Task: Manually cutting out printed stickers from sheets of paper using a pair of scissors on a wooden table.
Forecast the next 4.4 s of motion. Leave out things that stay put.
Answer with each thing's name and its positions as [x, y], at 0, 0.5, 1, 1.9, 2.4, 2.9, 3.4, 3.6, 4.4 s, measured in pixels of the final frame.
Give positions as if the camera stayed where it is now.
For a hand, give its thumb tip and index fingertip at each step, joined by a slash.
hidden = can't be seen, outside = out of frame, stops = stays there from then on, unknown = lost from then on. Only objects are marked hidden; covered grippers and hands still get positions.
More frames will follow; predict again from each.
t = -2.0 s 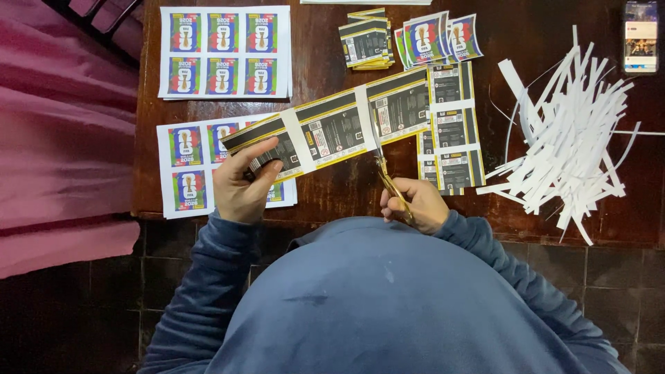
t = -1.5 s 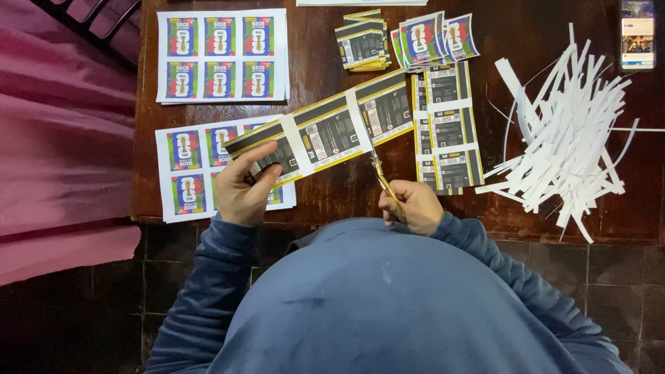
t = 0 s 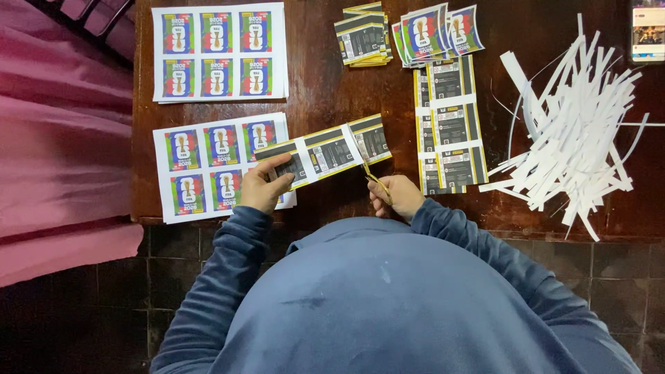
black-and-yellow sticker strip: [324, 152] [297, 149] [296, 139] [297, 140] [298, 138] [299, 139] [298, 138] [297, 137] [304, 136]
left hand: [291, 177]/[289, 157] [281, 173]/[276, 153] [278, 167]/[271, 144] [282, 169]/[275, 145] [282, 168]/[276, 145] [281, 168]/[275, 144] [281, 168]/[274, 144] [280, 169]/[274, 145] [286, 170]/[279, 144]
right hand: [370, 182]/[374, 199] [367, 185]/[373, 200] [373, 196]/[372, 206] [384, 201]/[374, 207] [385, 198]/[375, 206] [378, 197]/[377, 207] [375, 197]/[377, 206] [375, 200]/[376, 207] [376, 204]/[379, 210]

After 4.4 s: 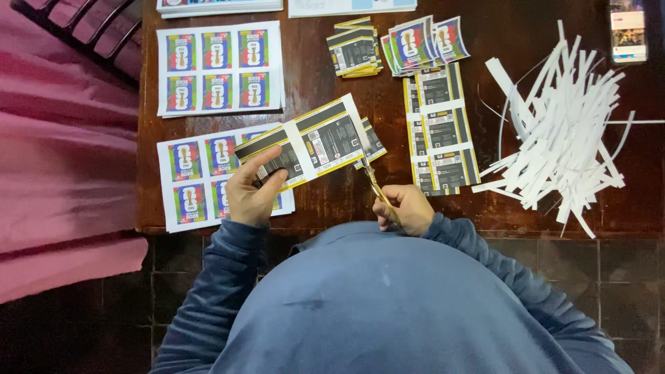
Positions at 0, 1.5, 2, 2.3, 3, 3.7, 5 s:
gold-handled scissors: [371, 176] [528, 182] [386, 179] [367, 175] [373, 174] stops
black-and-yellow sticker strip: [301, 142] [483, 98] [351, 118] [334, 128] [342, 122] [341, 121] [348, 140]
left hand: [286, 175]/[278, 151] [451, 117]/[462, 91] [338, 145]/[329, 120] [322, 156]/[311, 130] [329, 152]/[320, 126] [328, 153]/[319, 125] [337, 166]/[330, 139]
right hand: [374, 206]/[378, 212] [515, 193]/[508, 200] [395, 205]/[396, 210] [387, 202]/[378, 207] [392, 199]/[380, 205] [382, 201]/[382, 206] [376, 199]/[381, 207]

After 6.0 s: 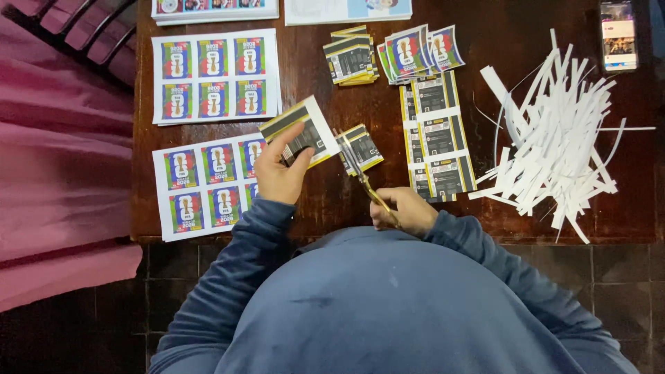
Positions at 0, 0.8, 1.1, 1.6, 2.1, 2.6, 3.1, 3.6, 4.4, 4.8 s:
gold-handled scissors: [365, 181] [367, 180] [368, 180] [368, 179] [369, 179] [388, 183] [466, 208] [532, 196] [473, 192] [480, 157]
black-and-yellow sticker strip: [300, 135] [325, 145] [324, 144] [326, 143] [328, 143] [367, 150] [521, 172] [566, 167] [351, 152] [351, 152]
left hand: [310, 152]/[300, 126] [334, 153]/[327, 122] [335, 153]/[327, 123] [336, 153]/[327, 123] [337, 154]/[328, 122] [364, 160]/[357, 127] [465, 182]/[474, 152] [511, 177]/[523, 153] [322, 160]/[311, 138] [408, 197]/[412, 181]
right hand: [370, 211]/[377, 214] [381, 214]/[376, 219] [380, 214]/[376, 219] [378, 215]/[380, 220] [377, 219]/[383, 221] [391, 223]/[396, 226] [454, 231]/[455, 236] [509, 214]/[507, 226] [460, 219]/[459, 228] [456, 183]/[460, 190]

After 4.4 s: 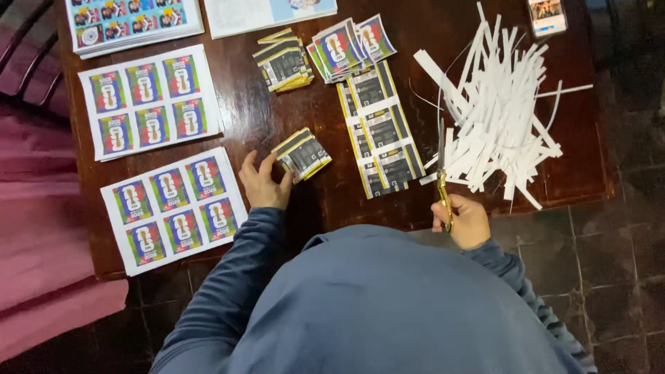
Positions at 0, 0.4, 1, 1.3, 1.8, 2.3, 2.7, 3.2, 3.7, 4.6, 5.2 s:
gold-handled scissors: [442, 179] [441, 144] [465, 167] [459, 197] [405, 205] [359, 140] [343, 138] [369, 186] [345, 172] [347, 169] [346, 166]
black-and-yellow sticker strip: [384, 128] [391, 133] [434, 152] [445, 171] [391, 212] [331, 190] [320, 185] [247, 148] [271, 145] stops
left hand: [291, 174]/[276, 155] [382, 194]/[383, 178] [370, 179]/[360, 173] [374, 182]/[373, 173] [326, 216]/[324, 209] [292, 220]/[291, 204] [282, 219]/[276, 190] [233, 199]/[215, 178] [243, 199]/[225, 175] stops
right hand: [434, 207]/[435, 216] [424, 173]/[430, 179] [484, 183]/[483, 173] [508, 211]/[493, 202] [455, 234]/[458, 216] [399, 181]/[406, 165] [381, 165]/[388, 153] [385, 214]/[392, 205] [371, 203]/[359, 204] [376, 201]/[362, 203] [363, 206]/[364, 203]

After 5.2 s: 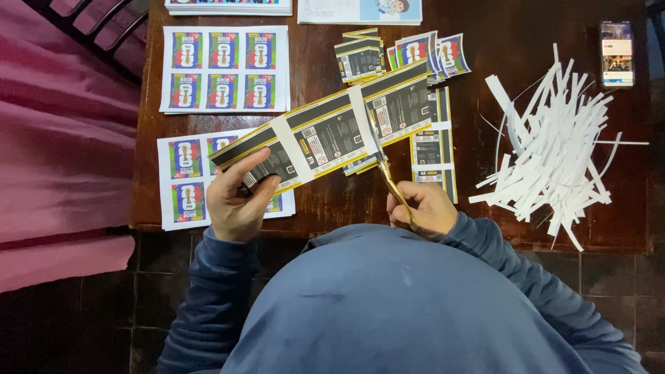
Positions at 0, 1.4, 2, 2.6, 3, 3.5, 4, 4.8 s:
gold-handled scissors: [384, 169] [377, 180] [360, 186] [365, 181] [371, 171] stops
black-and-yellow sticker strip: [324, 131] [324, 157] [320, 169] [278, 143] [293, 140] stops
left hand: [277, 180]/[266, 152] [285, 195]/[277, 168] [288, 197]/[284, 176] [265, 178]/[254, 152] [276, 179]/[263, 151] stops
right hand: [394, 214]/[393, 211] [380, 204]/[384, 213] [358, 196]/[365, 209] [372, 213]/[379, 217] [384, 208]/[382, 211] [383, 208]/[380, 211] [385, 210]/[381, 211] [388, 211]/[381, 212]

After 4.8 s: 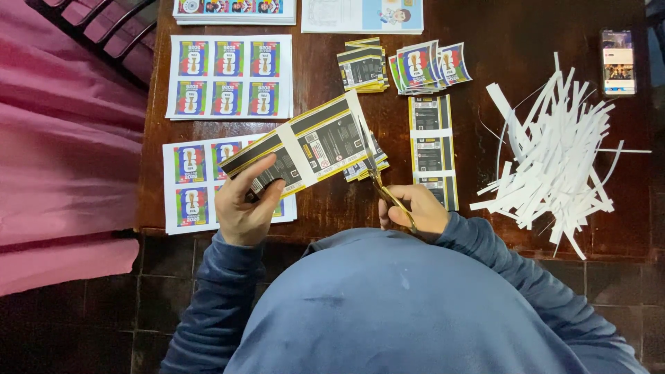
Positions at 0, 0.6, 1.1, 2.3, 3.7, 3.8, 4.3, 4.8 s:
gold-handled scissors: [375, 177] [376, 177] [376, 178] [472, 205] [381, 183] stops
black-and-yellow sticker strip: [298, 146] [297, 146] [295, 147] [436, 156] [352, 132] [350, 132] stops
left hand: [282, 185]/[272, 157] [281, 184]/[270, 157] [282, 185]/[270, 158] [405, 176]/[415, 149] [334, 163]/[327, 133] stops
right hand: [390, 215]/[384, 216] [387, 215]/[388, 218] [383, 217]/[390, 219] [460, 230]/[460, 235] [392, 218]/[387, 220] stops

